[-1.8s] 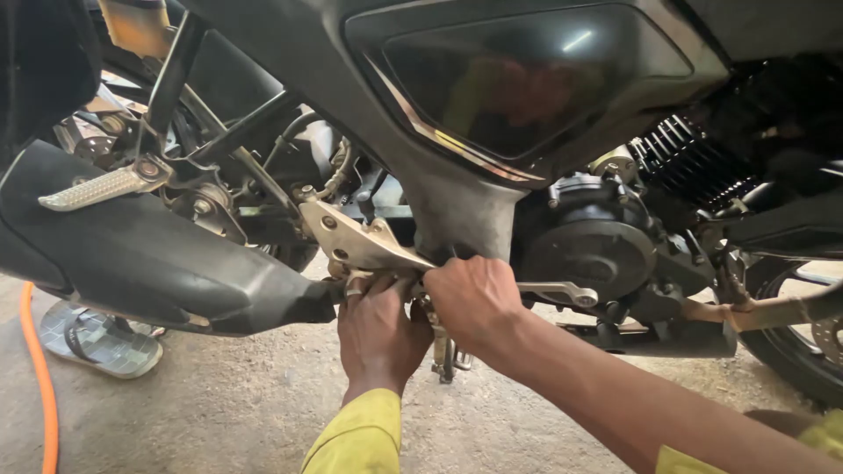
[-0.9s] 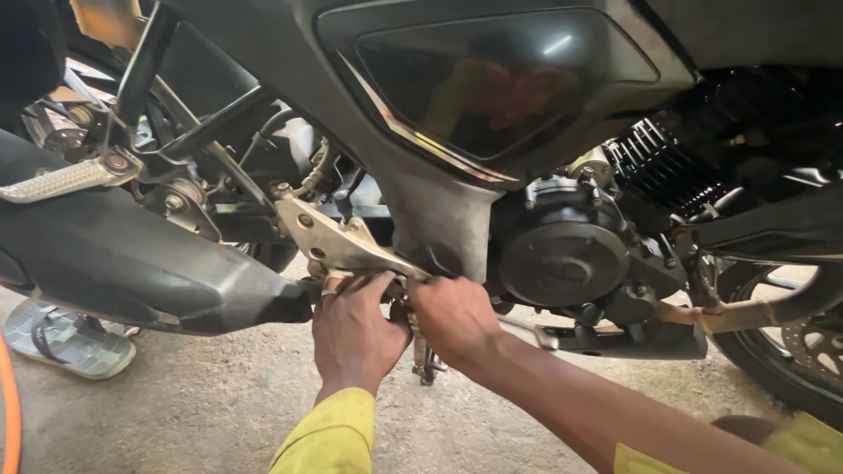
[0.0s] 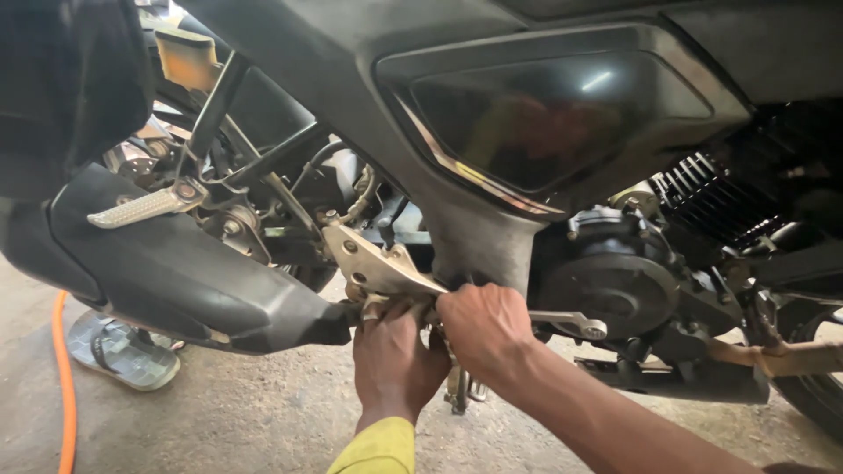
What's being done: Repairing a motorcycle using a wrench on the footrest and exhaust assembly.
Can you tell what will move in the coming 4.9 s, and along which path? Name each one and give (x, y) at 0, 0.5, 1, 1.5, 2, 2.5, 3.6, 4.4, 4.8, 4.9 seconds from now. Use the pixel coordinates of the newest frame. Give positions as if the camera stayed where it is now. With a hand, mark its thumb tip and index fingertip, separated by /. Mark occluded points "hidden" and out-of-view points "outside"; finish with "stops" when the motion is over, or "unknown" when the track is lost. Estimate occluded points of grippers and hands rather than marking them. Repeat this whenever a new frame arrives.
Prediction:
silver combination wrench: (527, 315) (523, 329) (519, 343) (508, 334) (518, 325) (529, 315) hidden (523, 303) (519, 288) (517, 285)
right hand: (462, 322)/(463, 326) (465, 340)/(464, 335) (464, 335)/(466, 330) (464, 323)/(467, 324) (459, 333)/(464, 329) (466, 322)/(469, 322) (464, 318)/(459, 300) (468, 323)/(462, 319) stops

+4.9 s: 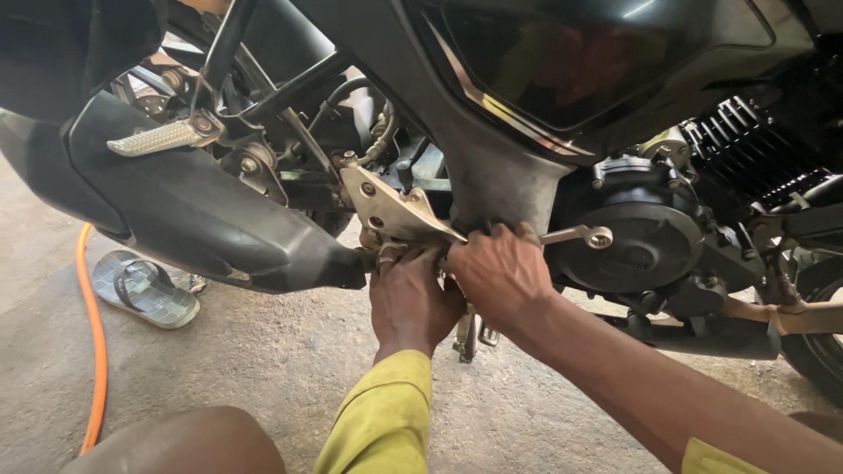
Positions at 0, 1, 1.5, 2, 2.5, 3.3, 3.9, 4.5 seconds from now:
silver combination wrench: (536, 241) (545, 258) (550, 267) (546, 277) (516, 321) (536, 255) (544, 245) (552, 249)
right hand: (481, 274)/(472, 274) (486, 292)/(474, 266) (489, 272)/(489, 270) (486, 266)/(489, 271) (472, 291)/(480, 276) (468, 278)/(478, 271) (478, 269)/(477, 264) (486, 261)/(484, 262)

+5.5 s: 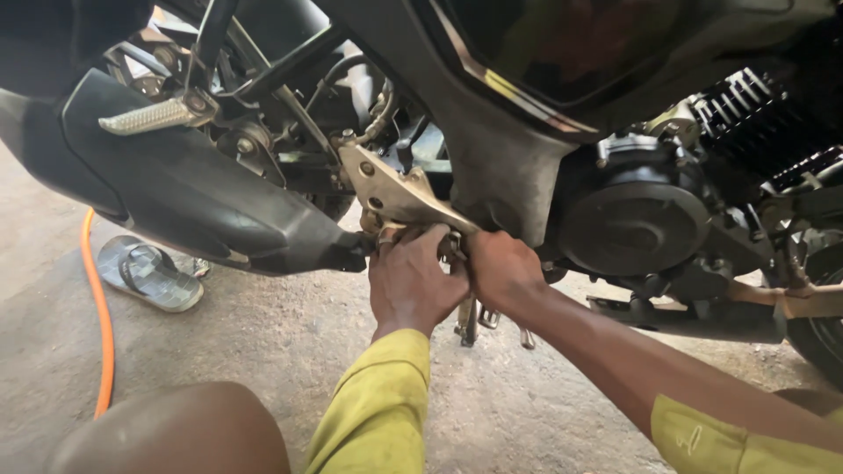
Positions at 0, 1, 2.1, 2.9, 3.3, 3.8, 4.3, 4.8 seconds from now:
silver combination wrench: (495, 292) (526, 278) hidden hidden (551, 258) (545, 220) (539, 214) (545, 232)
left hand: (457, 260)/(449, 246) (454, 276)/(443, 239) (463, 275)/(444, 246) (467, 266)/(448, 239) (462, 267)/(451, 245) (454, 262)/(453, 233) (467, 260)/(449, 245) (476, 265)/(452, 240)
right hand: (467, 263)/(475, 261) (488, 265)/(483, 257) (479, 267)/(486, 260) (471, 267)/(468, 255) (494, 254)/(489, 255) (489, 253)/(486, 254) (482, 259)/(475, 248) (484, 251)/(485, 254)

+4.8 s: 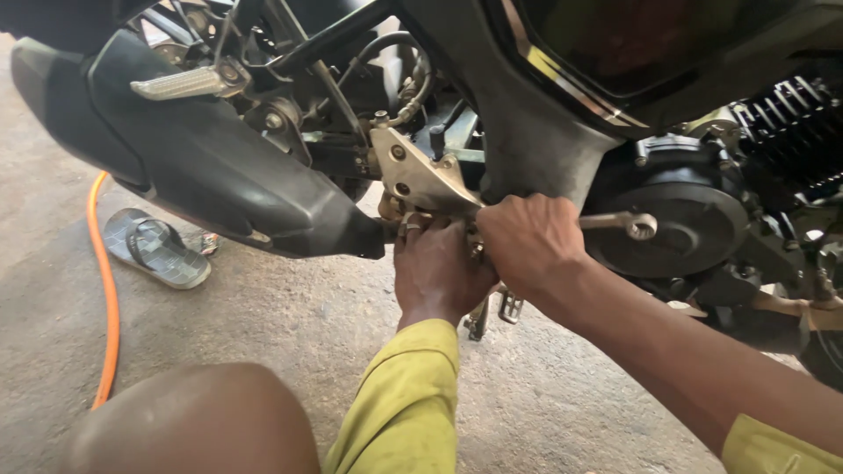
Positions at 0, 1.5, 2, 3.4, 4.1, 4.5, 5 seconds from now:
silver combination wrench: (572, 224) (581, 229) (574, 209) (450, 408) (450, 408) (450, 408) (520, 344)
left hand: (499, 255)/(474, 228) (486, 246)/(477, 218) (483, 251)/(477, 238) (484, 245)/(474, 222) (478, 241)/(462, 235) (471, 238)/(458, 233) (474, 240)/(455, 234)
right hand: (508, 240)/(508, 243) (515, 238)/(513, 245) (510, 234)/(506, 232) (480, 290)/(480, 254) (424, 381)/(406, 367) (428, 379)/(415, 369) (406, 367)/(396, 360)

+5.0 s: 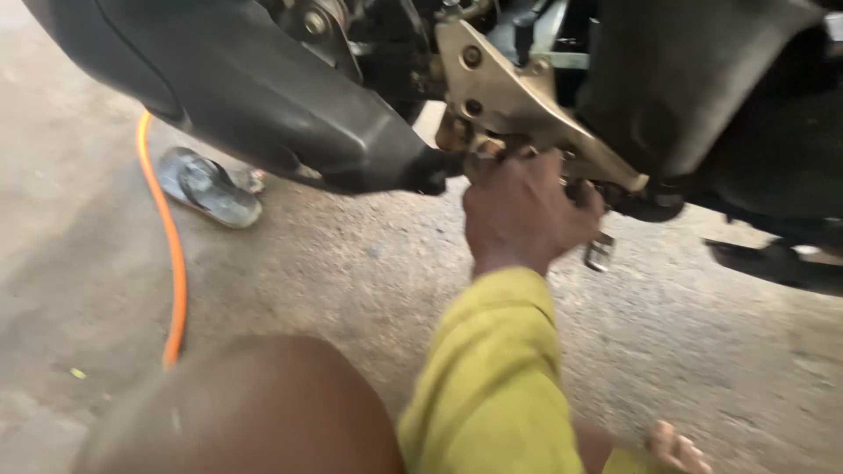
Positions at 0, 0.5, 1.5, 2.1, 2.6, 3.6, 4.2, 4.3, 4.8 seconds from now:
silver combination wrench: (695, 359) outside outside outside outside hidden outside outside outside
left hand: (586, 188)/(552, 180) (644, 158)/(648, 124) (656, 247)/(667, 183) (663, 203)/(647, 176) (653, 201)/(633, 184) (639, 196)/(636, 192) (629, 217)/(620, 215) (629, 214)/(619, 213) (623, 205)/(624, 201)
right hand: (472, 341)/(458, 332) (702, 259)/(668, 251) (734, 237)/(720, 231) (825, 234)/(785, 227) (810, 210)/(776, 204) (726, 250)/(705, 239) (704, 218)/(694, 220) (693, 217)/(688, 225) (690, 255)/(682, 253)

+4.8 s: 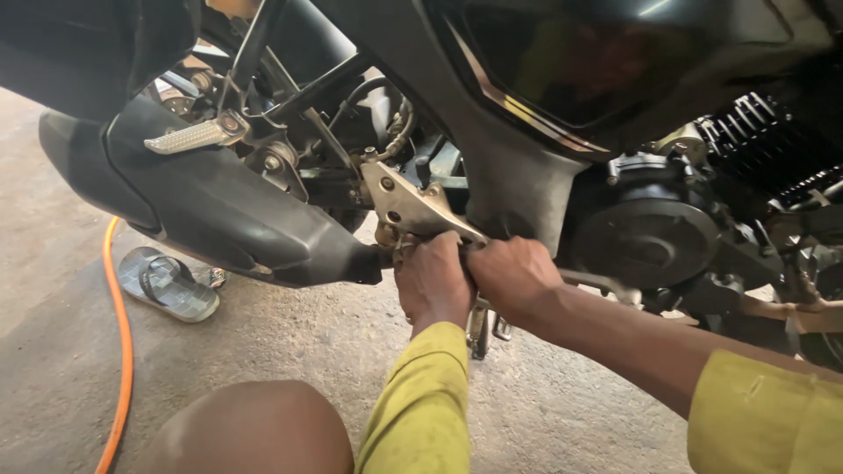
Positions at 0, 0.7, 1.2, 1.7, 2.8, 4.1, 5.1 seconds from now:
silver combination wrench: (556, 275) (542, 230) (551, 248) (560, 265) (561, 255) hidden (565, 267)
right hand: (493, 279)/(493, 279) (482, 263)/(485, 267) (487, 278)/(486, 266) (494, 271)/(493, 273) (495, 267)/(494, 268) (495, 267)/(491, 264) (499, 263)/(498, 260)

